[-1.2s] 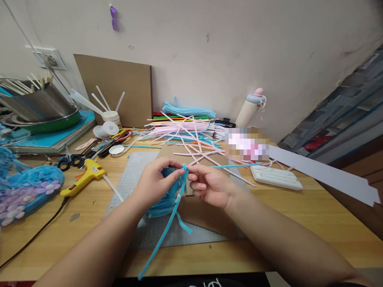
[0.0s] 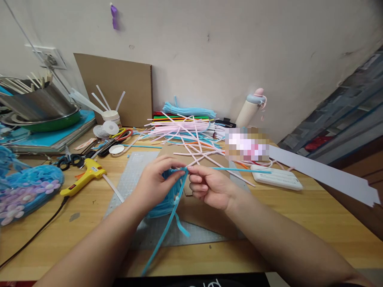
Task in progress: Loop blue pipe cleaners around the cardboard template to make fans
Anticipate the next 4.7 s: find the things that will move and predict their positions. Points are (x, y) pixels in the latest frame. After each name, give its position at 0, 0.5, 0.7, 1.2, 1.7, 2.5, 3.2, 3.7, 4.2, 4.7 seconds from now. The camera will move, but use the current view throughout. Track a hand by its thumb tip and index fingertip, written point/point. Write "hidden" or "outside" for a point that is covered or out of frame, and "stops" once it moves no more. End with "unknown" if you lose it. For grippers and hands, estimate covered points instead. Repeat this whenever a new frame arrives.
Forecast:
blue pipe cleaner fan: (168, 199) (167, 200) (166, 200) (166, 202) (166, 203) (165, 203) (163, 202) (161, 205) (160, 206) (159, 208)
long blue pipe cleaner: (186, 171) (186, 172) (186, 172) (185, 172) (186, 171) (183, 169) (177, 164) (179, 170) (177, 173) (182, 171)
left hand: (183, 171)/(186, 167) (184, 172)/(183, 170) (183, 173)/(183, 174) (181, 176)/(182, 174) (183, 174)/(184, 177) (179, 171)/(180, 169) (173, 167)/(175, 168) (176, 172)/(181, 173) (175, 171)/(179, 170) (177, 174)/(180, 174)
right hand: (189, 168)/(194, 173) (189, 168)/(193, 172) (188, 170)/(194, 173) (187, 170)/(195, 175) (188, 170)/(196, 174) (182, 175)/(179, 176) (185, 173)/(180, 168) (184, 170)/(182, 170) (182, 174)/(176, 172) (182, 170)/(185, 168)

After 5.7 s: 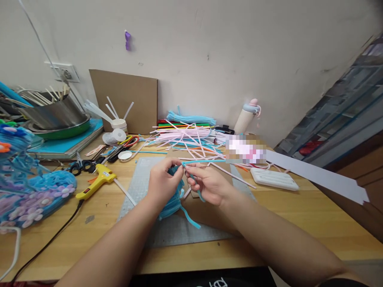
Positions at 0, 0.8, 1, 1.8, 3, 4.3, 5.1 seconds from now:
blue pipe cleaner fan: (172, 199) (175, 194) (175, 192) (175, 194) (173, 194) (172, 195) (171, 186)
long blue pipe cleaner: (184, 164) (188, 165) (188, 166) (188, 165) (188, 170) (186, 165) (174, 157)
left hand: (182, 167)/(183, 166) (185, 166)/(185, 166) (186, 167)/(185, 167) (185, 166)/(184, 166) (186, 168)/(185, 169) (186, 167)/(185, 167) (175, 159)/(175, 162)
right hand: (186, 167)/(185, 169) (189, 169)/(188, 170) (188, 170)/(189, 170) (190, 169)/(185, 168) (189, 170)/(188, 170) (189, 170)/(188, 168) (187, 177)/(188, 181)

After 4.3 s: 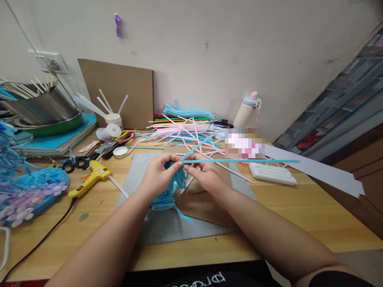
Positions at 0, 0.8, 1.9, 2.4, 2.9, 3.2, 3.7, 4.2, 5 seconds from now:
blue pipe cleaner fan: (168, 192) (167, 183) (168, 183) (168, 183) (167, 184) (168, 186) (170, 199) (170, 197) (169, 203)
long blue pipe cleaner: (183, 161) (170, 153) (170, 154) (171, 154) (169, 153) (175, 155) (186, 164) (188, 164) (188, 169)
left hand: (182, 163)/(181, 163) (171, 155)/(170, 158) (171, 156)/(171, 157) (171, 156)/(172, 157) (170, 155)/(169, 157) (174, 158)/(174, 158) (185, 166)/(186, 168) stops
right hand: (186, 166)/(184, 164) (184, 173)/(185, 178) (187, 169)/(190, 169) (189, 166)/(191, 168) (188, 168)/(192, 169) (194, 157)/(193, 162) (190, 165)/(188, 164) (190, 165)/(190, 165) (189, 170)/(189, 169)

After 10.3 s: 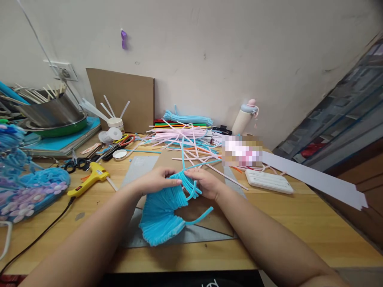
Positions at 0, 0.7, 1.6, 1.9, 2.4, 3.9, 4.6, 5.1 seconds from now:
blue pipe cleaner fan: (163, 209) (169, 201) (168, 200) (168, 202) (169, 204) (166, 202) stops
long blue pipe cleaner: (184, 169) (173, 163) (168, 162) (167, 162) (169, 164) (165, 163) (168, 164) (168, 165)
left hand: (180, 182)/(180, 182) (174, 165)/(176, 171) (171, 165)/(168, 172) (170, 164)/(167, 172) (171, 165)/(169, 173) (168, 163)/(167, 171) (171, 166)/(170, 172) (171, 167)/(170, 172)
right hand: (185, 172)/(182, 177) (185, 175)/(181, 168) (189, 172)/(190, 174) (186, 176)/(186, 171) (185, 177)/(189, 175) (185, 179)/(185, 176) (184, 179)/(183, 179) (184, 181)/(183, 183)

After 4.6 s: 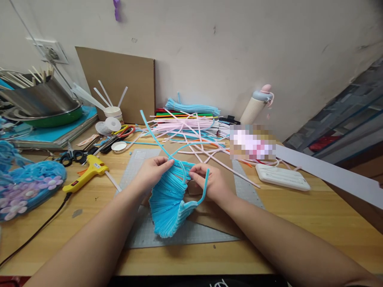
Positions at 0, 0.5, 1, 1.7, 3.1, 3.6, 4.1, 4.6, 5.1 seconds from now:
right hand: (190, 175)/(189, 175) (189, 177)/(189, 180) (190, 177)/(190, 179) (189, 178)/(185, 177) (190, 178)/(186, 172) (186, 177)/(188, 179) (199, 167)/(199, 166) (195, 170)/(194, 167) (196, 169)/(196, 165)

